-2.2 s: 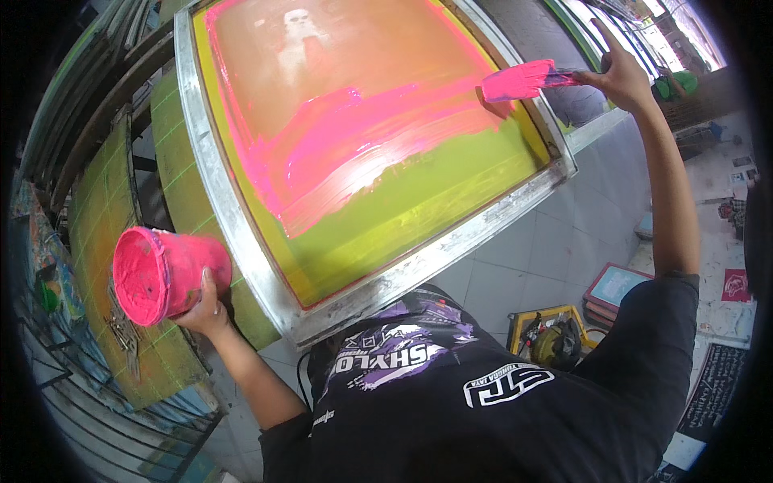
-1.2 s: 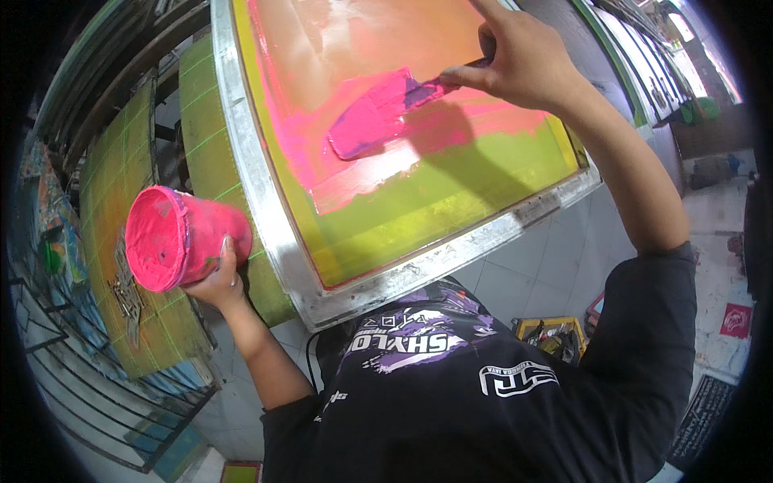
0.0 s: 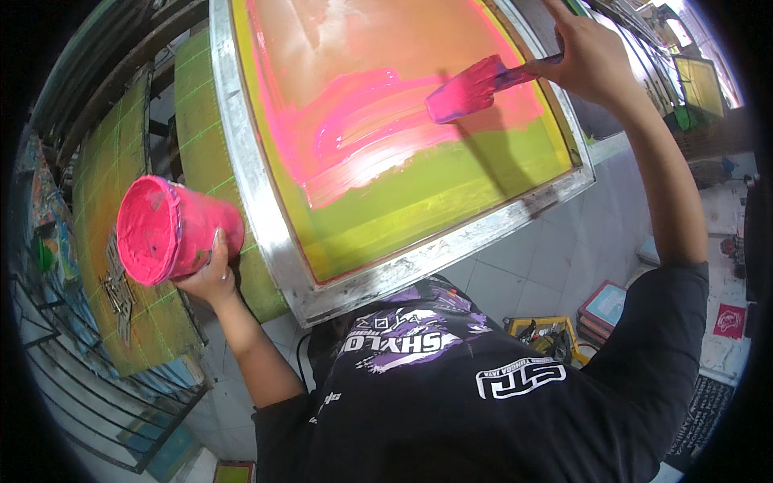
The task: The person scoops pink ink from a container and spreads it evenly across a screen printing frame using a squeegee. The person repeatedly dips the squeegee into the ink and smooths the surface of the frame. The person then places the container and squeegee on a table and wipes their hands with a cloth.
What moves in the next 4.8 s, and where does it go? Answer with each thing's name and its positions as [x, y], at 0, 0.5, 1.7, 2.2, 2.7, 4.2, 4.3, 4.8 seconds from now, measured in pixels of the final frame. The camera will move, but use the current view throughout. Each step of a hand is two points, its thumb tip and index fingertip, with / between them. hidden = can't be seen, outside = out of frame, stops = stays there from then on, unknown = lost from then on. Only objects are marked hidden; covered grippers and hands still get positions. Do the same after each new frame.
pink ink tub: [176, 231] [178, 223] [190, 198] [187, 197] [178, 206] [158, 251] [157, 258] [166, 249]
ink-covered spatula: [486, 86] [434, 90] [273, 94] [270, 164] [381, 59] [558, 87] [553, 85] [532, 81]
left hand: [213, 228]/[166, 230] [218, 225]/[166, 228] [239, 219]/[174, 212] [237, 212]/[168, 215] [228, 215]/[173, 218] [188, 250]/[155, 252] [185, 255]/[159, 256] [192, 247]/[168, 246]
right hand: [528, 76]/outside [481, 68]/outside [390, 124]/[362, 104] [402, 114]/[328, 123] [506, 83]/[478, 54] [602, 84]/[594, 70] [597, 77]/[588, 65] [585, 73]/[574, 59]

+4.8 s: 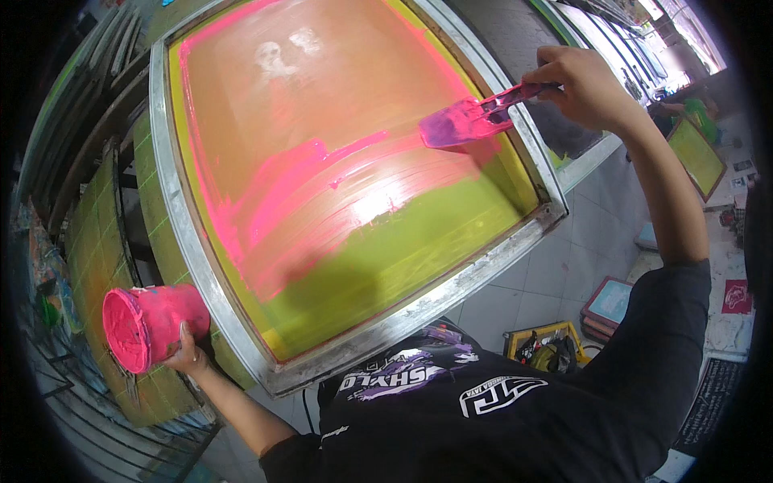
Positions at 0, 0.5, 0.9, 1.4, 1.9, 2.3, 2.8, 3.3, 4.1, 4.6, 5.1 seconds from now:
pink ink tub: [153, 325] [158, 323] [159, 320] [157, 307] [149, 288] [154, 284] [152, 303] [146, 313] [154, 312] stops
ink-covered spatula: [479, 117] [419, 115] [369, 153] [229, 199] [166, 322] [210, 344] [533, 133] [537, 148] [454, 116] [395, 112] [347, 113]
left hand: [175, 321]/[155, 321] [186, 318]/[148, 322] [191, 317]/[151, 321] [201, 320]/[144, 314] [194, 298]/[136, 297] [188, 296]/[140, 296] [172, 302]/[141, 298] [162, 309]/[134, 308] [172, 312]/[137, 312] [180, 314]/[142, 310] [183, 315]/[146, 312]
right hand: [542, 95]/[527, 81] [488, 76]/[464, 68] [434, 96]/[416, 95] [324, 166]/[288, 147] [228, 311]/[180, 327] [282, 330]/[229, 347] [589, 144]/[595, 135] [581, 142]/[588, 136] [505, 98]/[521, 96] [444, 77]/[465, 66] [370, 82]/[413, 39]

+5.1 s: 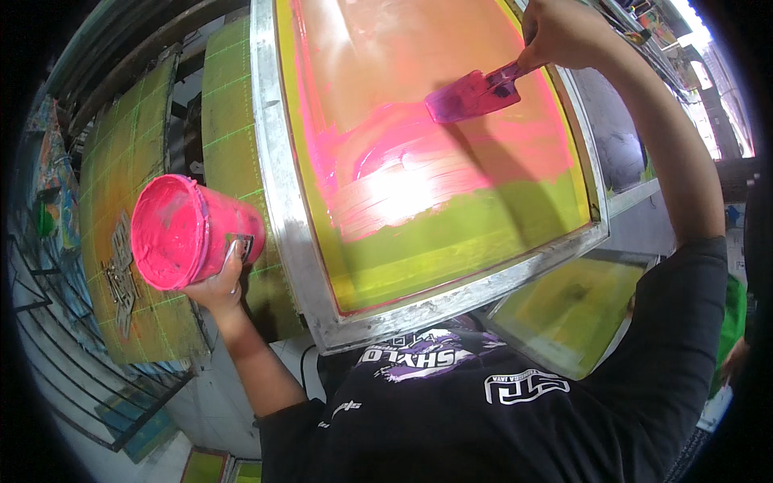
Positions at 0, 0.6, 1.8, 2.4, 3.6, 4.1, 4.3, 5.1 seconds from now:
pink ink tub: [194, 233] [195, 228] [193, 230] [192, 227] [194, 219] [194, 214] [193, 215] [198, 202]
ink-covered spatula: [483, 92] [450, 99] [536, 115] [512, 124] [451, 120] [387, 177] [397, 146] [265, 256]
left hand: [225, 241]/[178, 229] [234, 239]/[174, 228] [222, 235]/[170, 225] [219, 234]/[172, 223] [231, 232]/[175, 218] [241, 230]/[179, 209] [251, 221]/[177, 224] [246, 224]/[174, 207]
right hand: [516, 75]/[555, 58] [478, 79]/[514, 47] [567, 100]/[595, 81] [547, 110]/[577, 93] [482, 97]/[519, 66] [440, 140]/[462, 112] [466, 118]/[476, 112] [439, 247]/[410, 290]

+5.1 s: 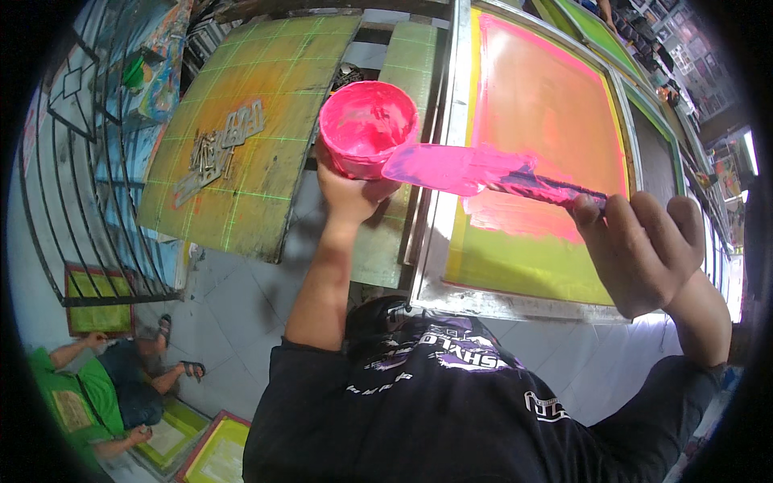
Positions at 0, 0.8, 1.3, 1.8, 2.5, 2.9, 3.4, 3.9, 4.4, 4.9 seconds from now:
pink ink tub: [368, 129] [345, 138] [344, 145] [329, 149] [334, 145] [348, 136] [371, 129] [372, 130] [372, 133] [372, 139]
ink-covered spatula: [489, 174] [563, 188] [632, 189] [625, 234] [609, 209] [561, 185] [495, 241] [496, 188] [495, 162] [505, 111]
left hand: [403, 169]/[336, 121] [373, 167]/[326, 125] [371, 169]/[321, 129] [352, 168]/[320, 137] [359, 161]/[321, 131] [380, 165]/[329, 125] [403, 172]/[347, 115] [401, 175]/[344, 118] [401, 181]/[346, 124] [398, 184]/[344, 125]
right hand: [592, 209]/[592, 209] [591, 235]/[595, 217] [663, 222]/[664, 209] [655, 251]/[655, 240] [641, 222]/[639, 214] [609, 212]/[607, 198] [538, 303]/[540, 298] [540, 225]/[540, 228] [556, 191]/[553, 193] [556, 124]/[558, 133]

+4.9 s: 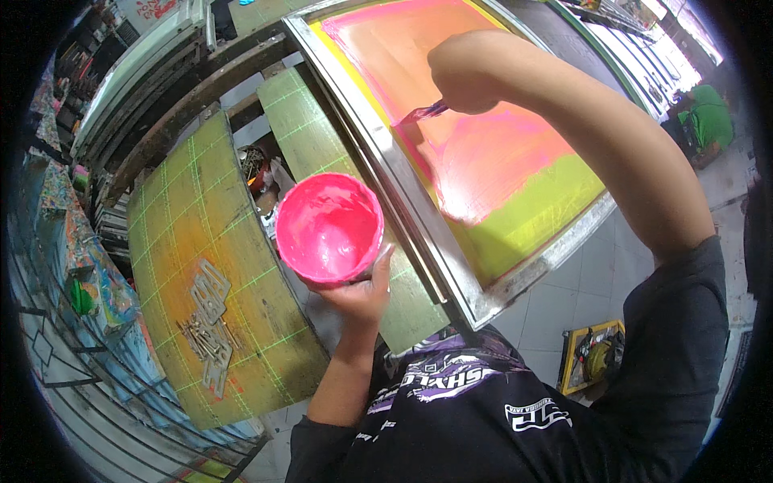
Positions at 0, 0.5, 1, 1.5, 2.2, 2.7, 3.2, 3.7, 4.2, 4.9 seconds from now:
pink ink tub: [330, 231] [337, 240] [345, 246] [341, 242] [312, 205] [310, 211] [314, 206] [318, 210] stops
ink-covered spatula: [422, 115] [369, 55] [338, 24] [334, 21] [406, 147] [420, 198] [455, 148] [456, 210] [431, 143] [433, 152]
left hand: [380, 246]/[298, 242] [386, 257]/[348, 222] [398, 263]/[326, 235] [386, 260]/[336, 236] [357, 238]/[296, 195] [355, 242]/[292, 186] [357, 236]/[293, 189] [369, 232]/[295, 199] [341, 251]/[249, 260] [502, 205]/[495, 193]
right hand: [476, 93]/[481, 98] [393, 34]/[405, 35] [351, 11]/[358, 11] [360, 8]/[362, 5] [502, 139]/[493, 131] [532, 182]/[515, 180] [557, 168]/[544, 148] [549, 210]/[530, 188] [522, 211]/[534, 143] [514, 226]/[529, 160]

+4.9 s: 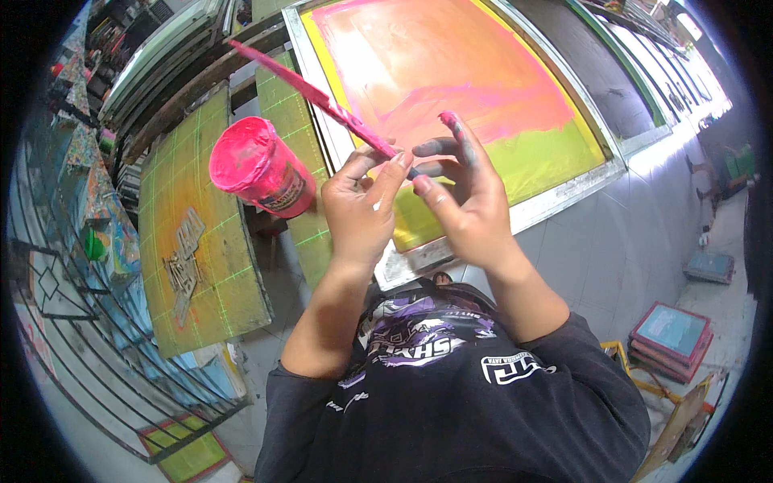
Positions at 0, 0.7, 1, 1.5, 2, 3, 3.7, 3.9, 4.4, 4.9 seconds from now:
ink-covered spatula: [329, 106] [248, 94] [228, 110] [246, 126] [291, 131] [260, 114] [282, 98] [272, 110] [295, 120] [320, 127]
left hand: [403, 156]/[404, 147] [302, 191]/[216, 205] [309, 173]/[223, 176] [307, 173]/[229, 169] [307, 176]/[231, 169] [312, 191]/[254, 156] [310, 192]/[248, 161] stops
right hand: [419, 178]/[442, 114] [326, 132]/[316, 81] [304, 135]/[286, 94] [325, 148]/[283, 116] [382, 168]/[342, 129] [334, 147]/[323, 95] [357, 135]/[333, 108] [356, 139]/[329, 118] [385, 152]/[350, 133] [426, 159]/[382, 140]

